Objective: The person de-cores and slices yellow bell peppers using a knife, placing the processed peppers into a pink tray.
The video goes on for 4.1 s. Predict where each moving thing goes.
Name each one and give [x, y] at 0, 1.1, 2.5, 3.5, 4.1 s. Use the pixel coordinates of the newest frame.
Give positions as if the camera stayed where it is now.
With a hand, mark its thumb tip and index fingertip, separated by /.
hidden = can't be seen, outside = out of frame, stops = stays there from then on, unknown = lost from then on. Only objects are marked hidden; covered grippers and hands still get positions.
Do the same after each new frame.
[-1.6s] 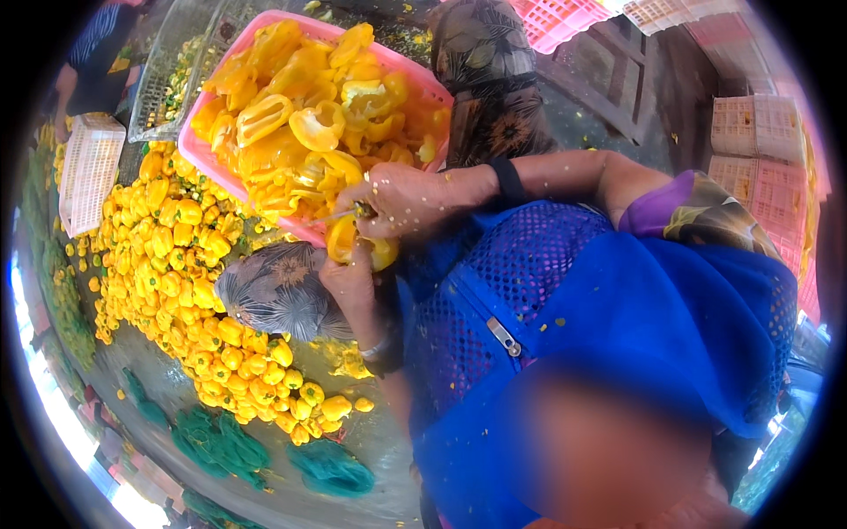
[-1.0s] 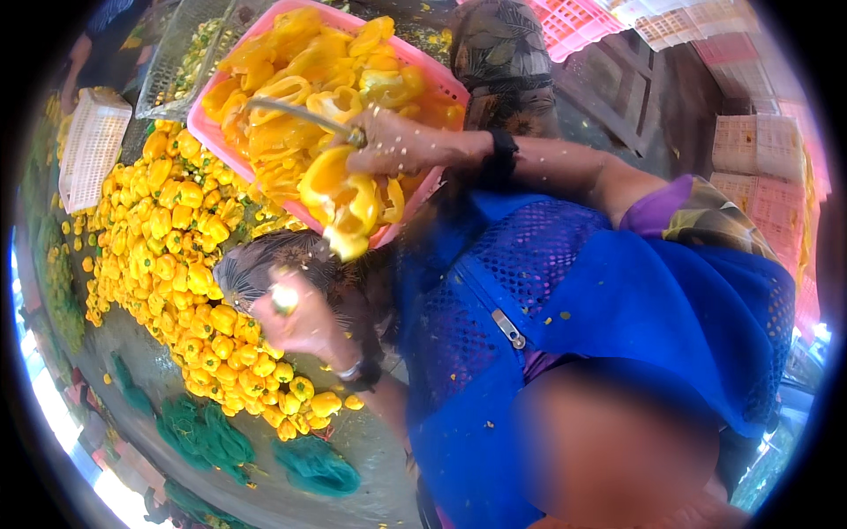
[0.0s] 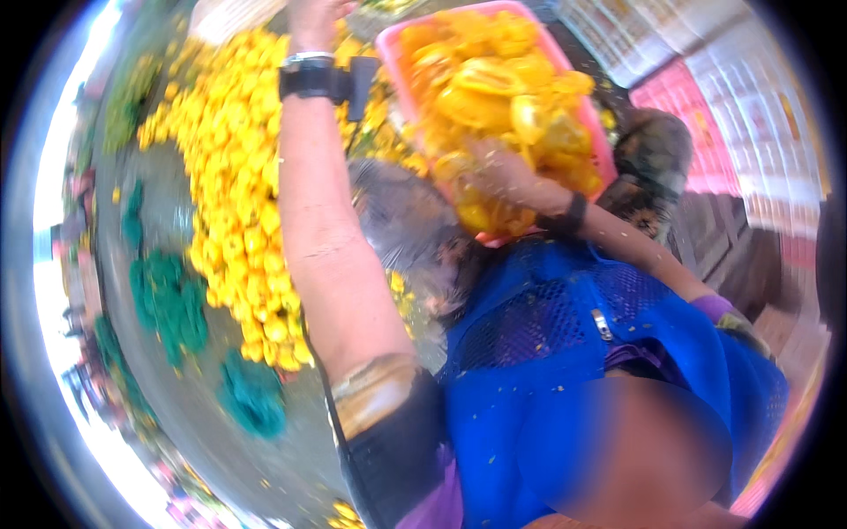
curved knife: hidden [489, 92] [456, 128] [467, 136] [602, 158]
yellow bell pepper: hidden [315, 350] [298, 274] [531, 175] [564, 178]
pepper core with stem: hidden hidden hidden [530, 177] [547, 171]
left hand: outside [313, 346]/[300, 356] [297, 282]/[274, 292] [528, 197]/[518, 161] [560, 204]/[532, 172]
right hand: [469, 173]/[472, 154] [497, 132]/[496, 118] [460, 179]/[451, 163] [520, 225]/[499, 205] [598, 180]/[568, 201]

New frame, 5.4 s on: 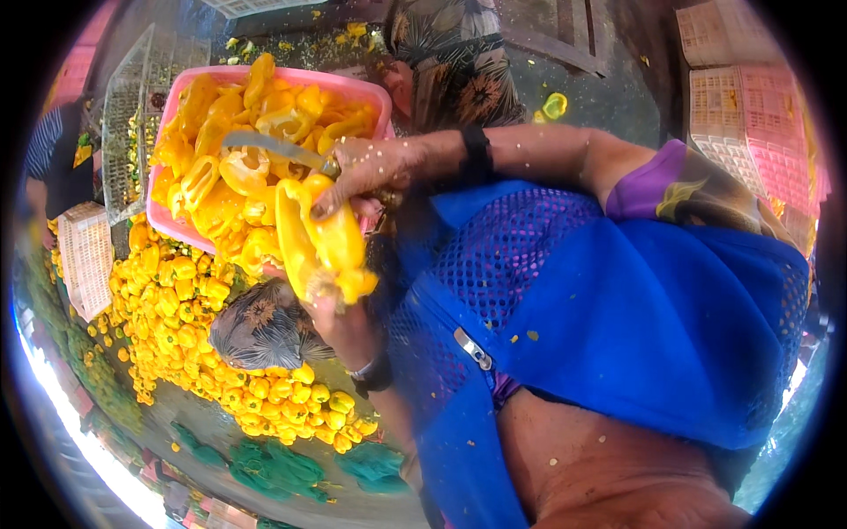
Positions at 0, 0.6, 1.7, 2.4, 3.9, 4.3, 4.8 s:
curved knife: [302, 156] [357, 23] hidden hidden [257, 138] [218, 196] [205, 319]
yellow bell pepper: [320, 238] [309, 97] [317, 123] [306, 126] [324, 127] stops
yellow bell pepper: hidden hidden hidden hidden [329, 354] [268, 364] [201, 351]
pepper core with stem: [324, 291] [262, 318] [231, 269] hidden hidden hidden hidden
pepper core with stem: hidden hidden hidden hidden hidden [266, 386] [184, 373]
left hand: [339, 280]/[311, 261] [258, 300]/[252, 311] [239, 276]/[216, 264] [219, 390]/[227, 392] [325, 345]/[315, 364] [263, 372]/[262, 378] [196, 342]/[177, 370]
right hand: [341, 223]/[329, 214] [324, 82]/[318, 72] [341, 142]/[315, 143] [335, 130]/[309, 125] [288, 164]/[278, 154] [253, 230]/[243, 211] [238, 324]/[207, 313]

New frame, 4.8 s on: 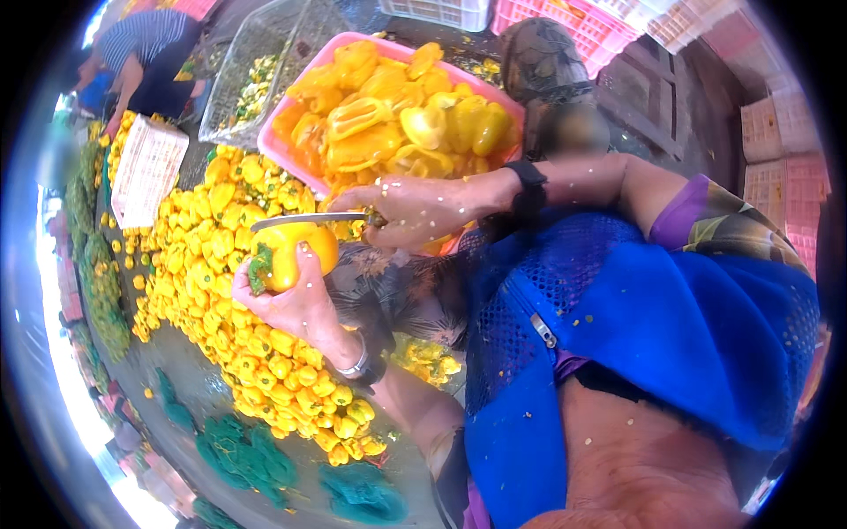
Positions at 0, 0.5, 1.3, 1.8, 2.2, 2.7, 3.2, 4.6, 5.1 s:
curved knife: [331, 217] [380, 172] [419, 189] [447, 123] [459, 168] [431, 130] [460, 114] [446, 168] [441, 135]
yellow bell pepper: [295, 255] [343, 196] [362, 185] [410, 165] [415, 188] [424, 186] [433, 182] [441, 151] [445, 155]
pepper core with stem: [259, 268] [308, 188] [319, 182] [394, 185] [400, 207] [412, 212] [446, 237] [167, 90] hidden
left hand: [294, 243]/[252, 262] [354, 177]/[303, 181] [360, 160]/[317, 169] [419, 178]/[384, 178] [427, 192]/[406, 188] [431, 196]/[422, 187] [426, 207]/[427, 198] [172, 122]/[165, 118] [298, 356]/[294, 361]
right hand: [369, 235]/[333, 215] [421, 200]/[387, 181] [458, 218]/[452, 212] [452, 159]/[441, 176] [457, 191]/[442, 165] [465, 187]/[445, 171] [477, 153]/[464, 169] [469, 181]/[444, 141] [478, 175]/[440, 151]

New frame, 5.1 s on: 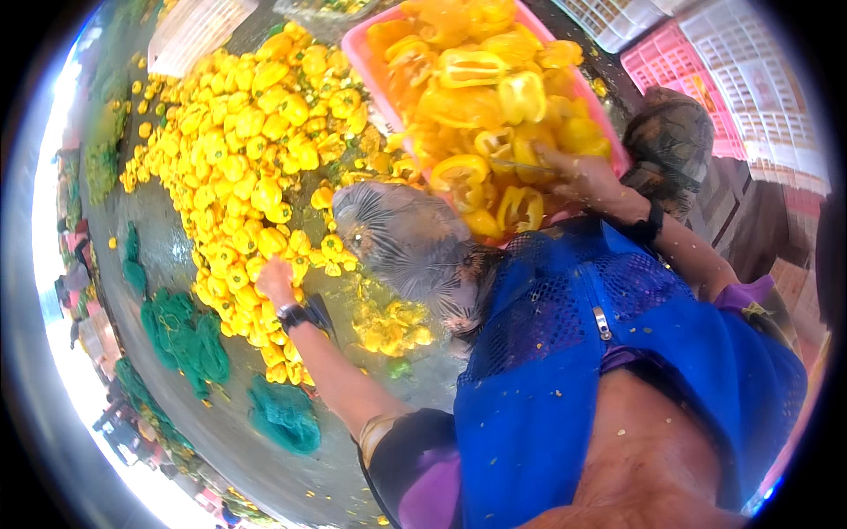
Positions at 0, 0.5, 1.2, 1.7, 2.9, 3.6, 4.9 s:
curved knife: [558, 141] [574, 108] [527, 90] [370, 135] [524, 93] [491, 109] [386, 74]
yellow bell pepper: hidden hidden [280, 194] [292, 150] [492, 129] [476, 135] [433, 119]
pepper core with stem: hidden hidden hidden [262, 154] hidden [457, 162] [405, 140]
left hand: [282, 264]/[276, 268] [284, 235]/[277, 245] [280, 186]/[265, 196] [299, 151]/[259, 155] [519, 139]/[472, 116] [474, 156]/[473, 157] [430, 146]/[408, 142]
right hand: [554, 187]/[535, 147] [567, 152]/[559, 131] [514, 134]/[511, 120] [388, 177]/[383, 155] [521, 128]/[492, 132] [509, 153]/[498, 121] [407, 116]/[426, 122]

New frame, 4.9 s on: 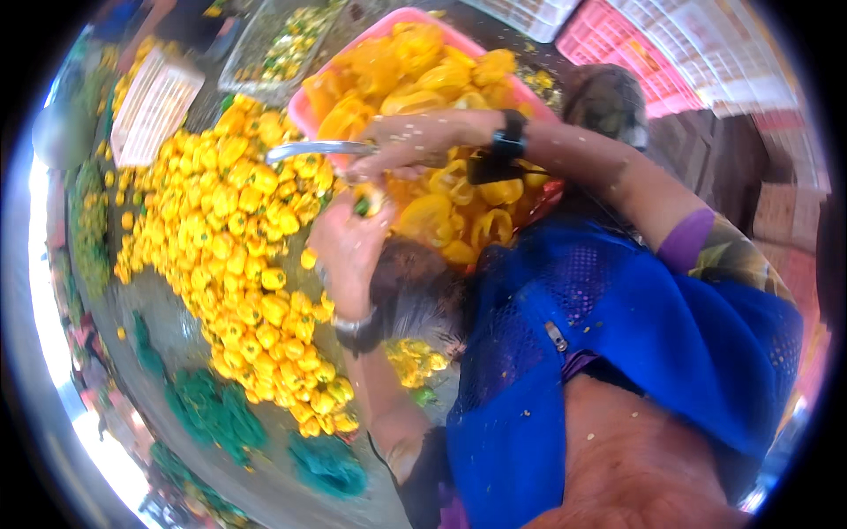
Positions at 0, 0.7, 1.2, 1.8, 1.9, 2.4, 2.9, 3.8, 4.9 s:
curved knife: [331, 148] [327, 79] [353, 89] [346, 102] [343, 104] [356, 105] [365, 101] [337, 170] [439, 104]
yellow bell pepper: hidden hidden hidden [274, 296] [274, 296] [285, 296] [287, 282] [312, 181] [439, 149]
pepper core with stem: hidden hidden hidden hidden hidden hidden hidden [285, 180] [390, 167]
left hand: [389, 203]/[368, 203] [239, 97]/[229, 116] [229, 153]/[232, 163] [283, 289]/[265, 308] [281, 289]/[263, 308] [280, 289]/[263, 301] [297, 283]/[278, 282] [331, 188]/[290, 197] [414, 179]/[387, 176]
right hand: [360, 185]/[379, 181] [349, 114]/[352, 96] [364, 126]/[367, 116] [357, 140]/[363, 135] [356, 143]/[360, 137] [369, 147]/[371, 144] [374, 148]/[376, 142] [380, 198]/[352, 160] [448, 159]/[429, 142]

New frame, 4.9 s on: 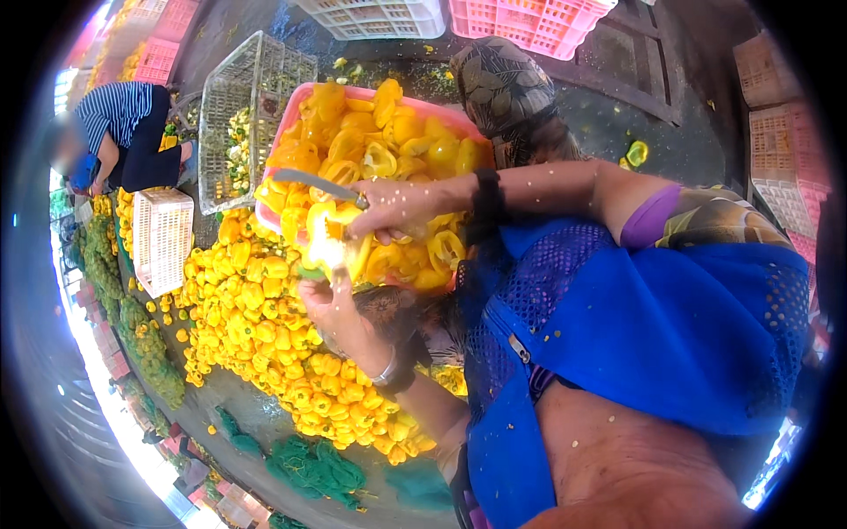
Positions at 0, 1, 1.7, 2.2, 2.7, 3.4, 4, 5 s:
curved knife: [333, 189] [325, 222] [277, 77] [268, 143] [265, 207] [275, 213] [266, 150] [289, 120]
yellow bell pepper: [336, 238] [350, 259] [292, 119] [297, 127] [294, 111] stops
pepper core with stem: [320, 262] [354, 274] [274, 289] [280, 257] [292, 240] [303, 237] [259, 244] hidden
left hand: [339, 262]/[324, 267] [360, 270]/[346, 255] [292, 276]/[265, 281] [279, 254]/[272, 244] [310, 236]/[278, 234] [304, 227]/[300, 221] [228, 246]/[244, 228] [281, 263]/[277, 280]
right hand: [359, 231]/[348, 219] [368, 248]/[332, 222] [307, 117]/[285, 90] [307, 134]/[296, 123] [305, 221]/[298, 222] [306, 225]/[299, 220] [275, 180]/[277, 182] [306, 147]/[310, 147]

